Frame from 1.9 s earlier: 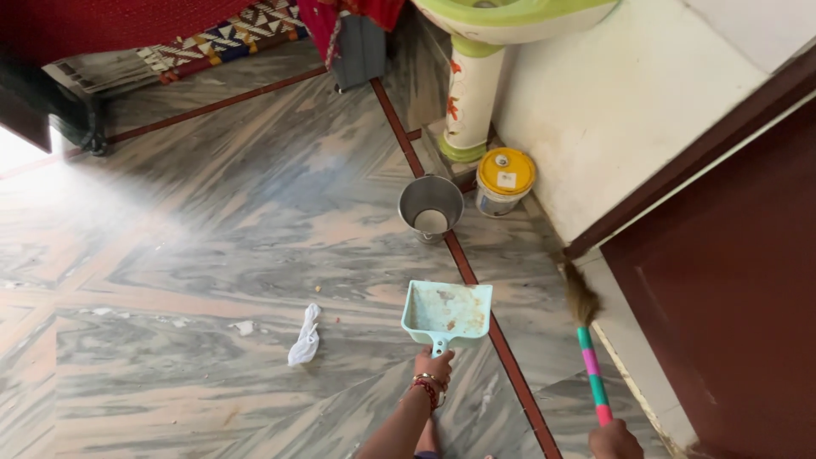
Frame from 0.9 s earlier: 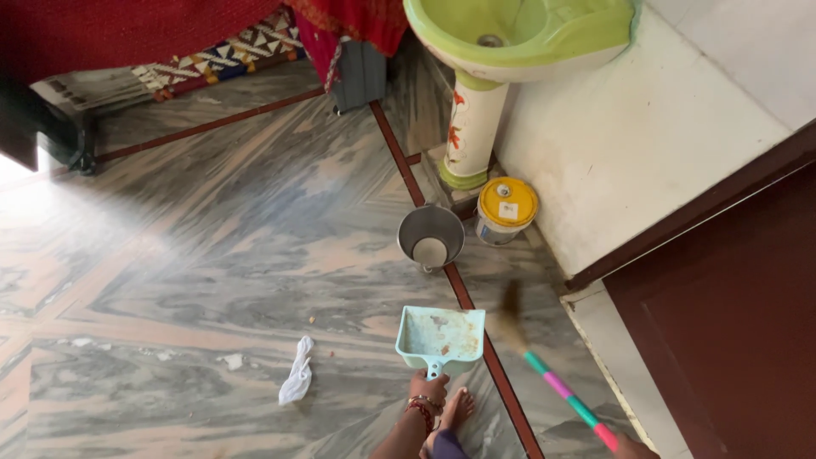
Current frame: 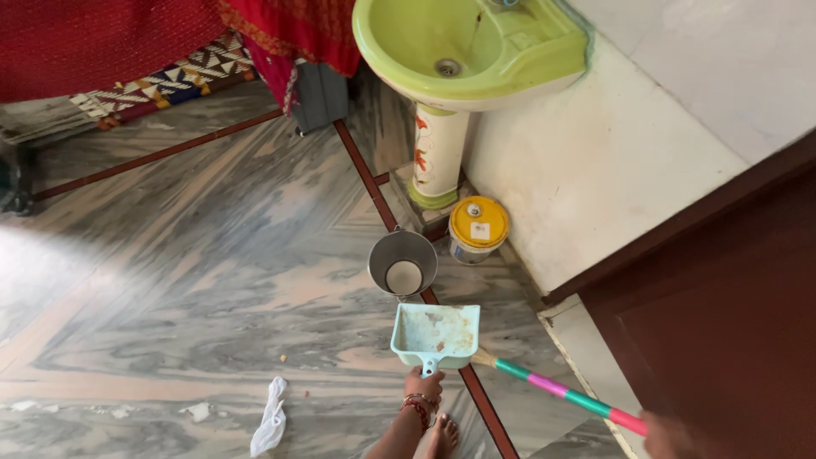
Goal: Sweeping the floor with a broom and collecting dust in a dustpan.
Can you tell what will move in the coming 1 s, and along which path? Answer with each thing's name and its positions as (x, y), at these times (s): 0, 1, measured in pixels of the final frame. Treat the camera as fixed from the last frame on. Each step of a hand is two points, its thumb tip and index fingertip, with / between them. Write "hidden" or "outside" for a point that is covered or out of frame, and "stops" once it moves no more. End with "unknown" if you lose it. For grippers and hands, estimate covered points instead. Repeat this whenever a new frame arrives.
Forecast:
light blue dustpan: (436, 333) (404, 327)
grass broom with pink and green handle: (516, 371) (509, 335)
left hand: (442, 374)/(435, 370) (414, 365)/(407, 362)
right hand: (637, 435)/(637, 427) (530, 384)/(547, 388)

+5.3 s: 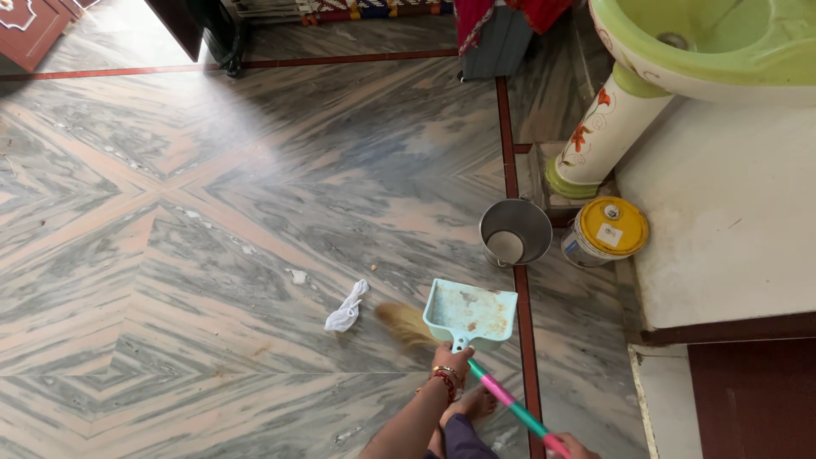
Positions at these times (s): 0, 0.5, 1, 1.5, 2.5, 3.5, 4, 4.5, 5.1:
light blue dustpan: (471, 314) (464, 317) (463, 306) (474, 287) (489, 258) (433, 232) (434, 184) (439, 161) (460, 145)
grass broom with pink and green handle: (479, 374) (486, 387) (600, 375) (589, 330) (588, 274) (476, 222) (478, 168) (502, 146) (501, 144)
left hand: (472, 347)/(464, 346) (470, 347)/(463, 349) (460, 330)/(460, 335) (472, 315)/(465, 317) (494, 290)/(485, 290) (445, 258)/(438, 263) (440, 207)/(434, 212) (441, 184)/(436, 188) (459, 169)/(455, 174)
right hand: (548, 452)/(541, 430) (556, 456)/(560, 447) (609, 454)/(620, 449) (634, 431)/(645, 426) (623, 336)/(635, 337) (503, 280)/(504, 287) (482, 216)/(479, 224) (499, 173)/(496, 182) (496, 166)/(495, 173)

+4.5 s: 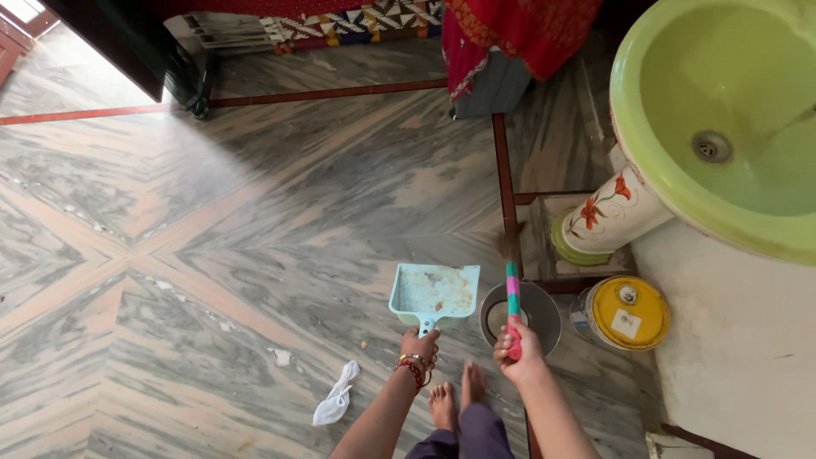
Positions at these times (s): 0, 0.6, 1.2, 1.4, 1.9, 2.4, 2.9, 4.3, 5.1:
light blue dustpan: (433, 293) (459, 275) (453, 280) (455, 278) (481, 282) (483, 296) (464, 306) (411, 317) (382, 312)
grass broom with pink and green handle: (513, 279) (512, 277) (523, 283) (525, 282) (529, 292) (545, 343) (500, 341) (448, 347) (424, 357)
left hand: (438, 330)/(431, 329) (460, 313)/(454, 313) (455, 315)/(448, 313) (458, 314)/(450, 311) (481, 318)/(475, 317) (486, 333)/(479, 330) (472, 346)/(463, 345) (421, 357)/(414, 358) (389, 345)/(388, 347)
right hand: (511, 317)/(507, 329) (506, 307)/(505, 317) (516, 307)/(515, 317) (518, 309)/(517, 318) (519, 335)/(521, 342) (522, 389)/(522, 397) (518, 404)/(522, 405) (475, 391)/(477, 379) (463, 413)/(470, 408)

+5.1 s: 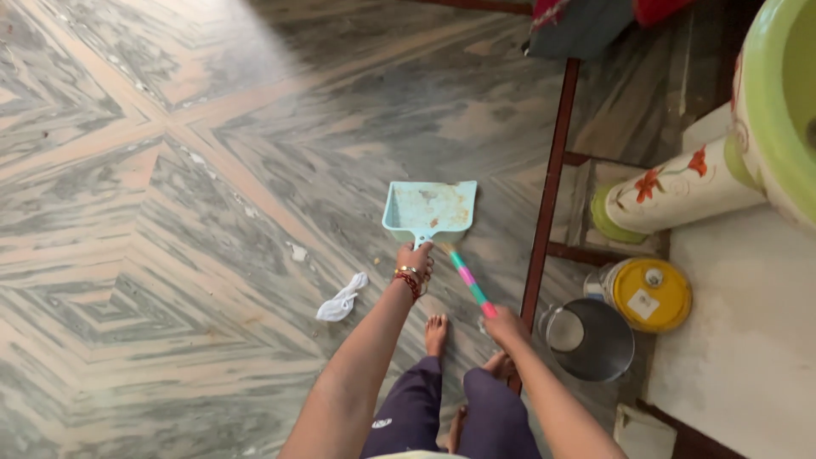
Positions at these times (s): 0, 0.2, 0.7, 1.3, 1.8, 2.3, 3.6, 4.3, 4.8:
light blue dustpan: (430, 209) (411, 221) (415, 231) (403, 299) (327, 363) (229, 436) outside outside outside
grass broom with pink and green handle: (458, 261) (460, 244) (481, 292) (462, 305) (388, 373) (309, 361) (362, 382) outside (246, 440)
left hand: (431, 241)/(427, 243) (413, 253)/(410, 254) (422, 263)/(420, 268) (415, 330)/(418, 330) (344, 399)/(343, 397) outside outside outside outside
right hand: (483, 317)/(489, 315) (496, 296)/(495, 289) (505, 348)/(513, 354) (518, 364)/(517, 363) (438, 427)/(441, 422) (404, 422)/(411, 400) (425, 340)/(428, 328) (382, 458)/(383, 447) outside/(350, 446)

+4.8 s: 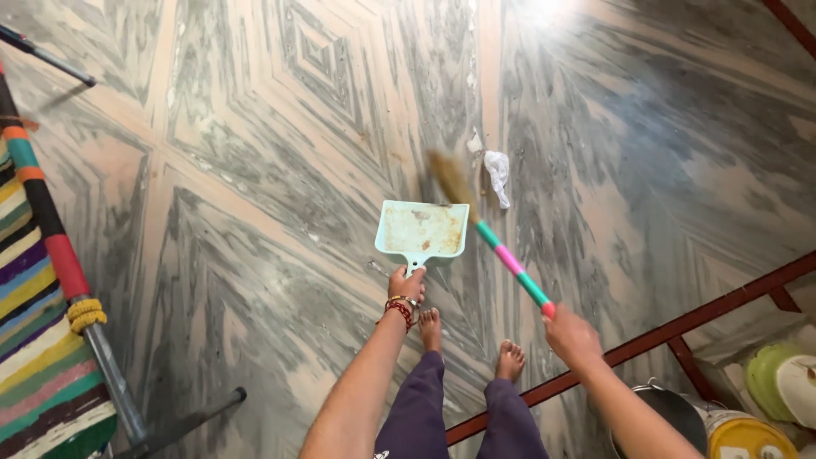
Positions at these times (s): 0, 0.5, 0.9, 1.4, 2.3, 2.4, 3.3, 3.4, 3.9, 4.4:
light blue dustpan: (422, 231) (429, 218) (478, 216) (514, 221) (580, 212) (593, 210) (694, 218) (699, 217) (740, 193) (790, 176)
grass broom with pink and green handle: (490, 237) (566, 244) (579, 248) (602, 321) (667, 345) (652, 311) (751, 364) (740, 334) (718, 244) (789, 311)
crumpled white rag: (497, 176) (497, 176) (508, 110) (506, 119) stops
left hand: (424, 267)/(420, 271) (426, 256)/(424, 259) (468, 252)/(463, 252) (500, 256)/(494, 254) (558, 242)/(551, 241) (569, 238)/(562, 238) (668, 243)/(657, 241) (677, 241)/(665, 240) (719, 215)/(705, 213) (762, 192)/(747, 192)
right hand: (546, 319)/(560, 318) (618, 304)/(628, 311) (621, 353)/(631, 362) (569, 349)/(565, 358) (620, 351)/(613, 357) (606, 339)/(603, 344) (701, 374)/(680, 384) (693, 357)/(680, 366) (716, 313)/(725, 321) (711, 312)/(708, 318)

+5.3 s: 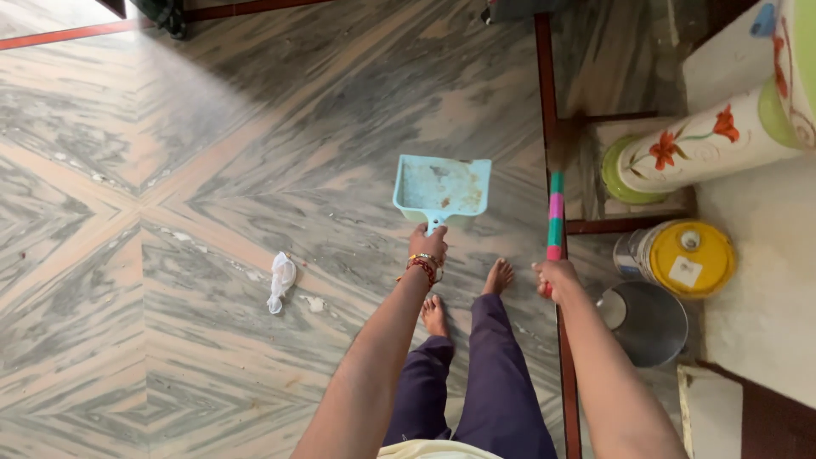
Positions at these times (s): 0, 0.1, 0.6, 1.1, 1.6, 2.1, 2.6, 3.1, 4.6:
light blue dustpan: (441, 187) (454, 188) (456, 174) (463, 174) (493, 147) (507, 105) (498, 100) (425, 119) (433, 173)
grass broom with pink and green handle: (556, 189) (553, 198) (581, 144) (508, 198) (616, 107) (591, 130) (642, 112) (476, 138) (533, 167)
left hand: (445, 226)/(439, 224) (452, 224)/(446, 223) (461, 211)/(455, 210) (473, 209)/(466, 209) (500, 184)/(494, 185) (506, 144)/(500, 144) (496, 138)/(489, 141) (433, 156)/(428, 158) (452, 215)/(440, 215)
right hand: (532, 264)/(541, 268) (536, 260)/(545, 266) (602, 222)/(606, 227) (561, 240)/(565, 227) (612, 179)/(610, 190) (649, 191)/(651, 192) (638, 178)/(649, 186) (513, 185)/(516, 172) (611, 257)/(616, 232)

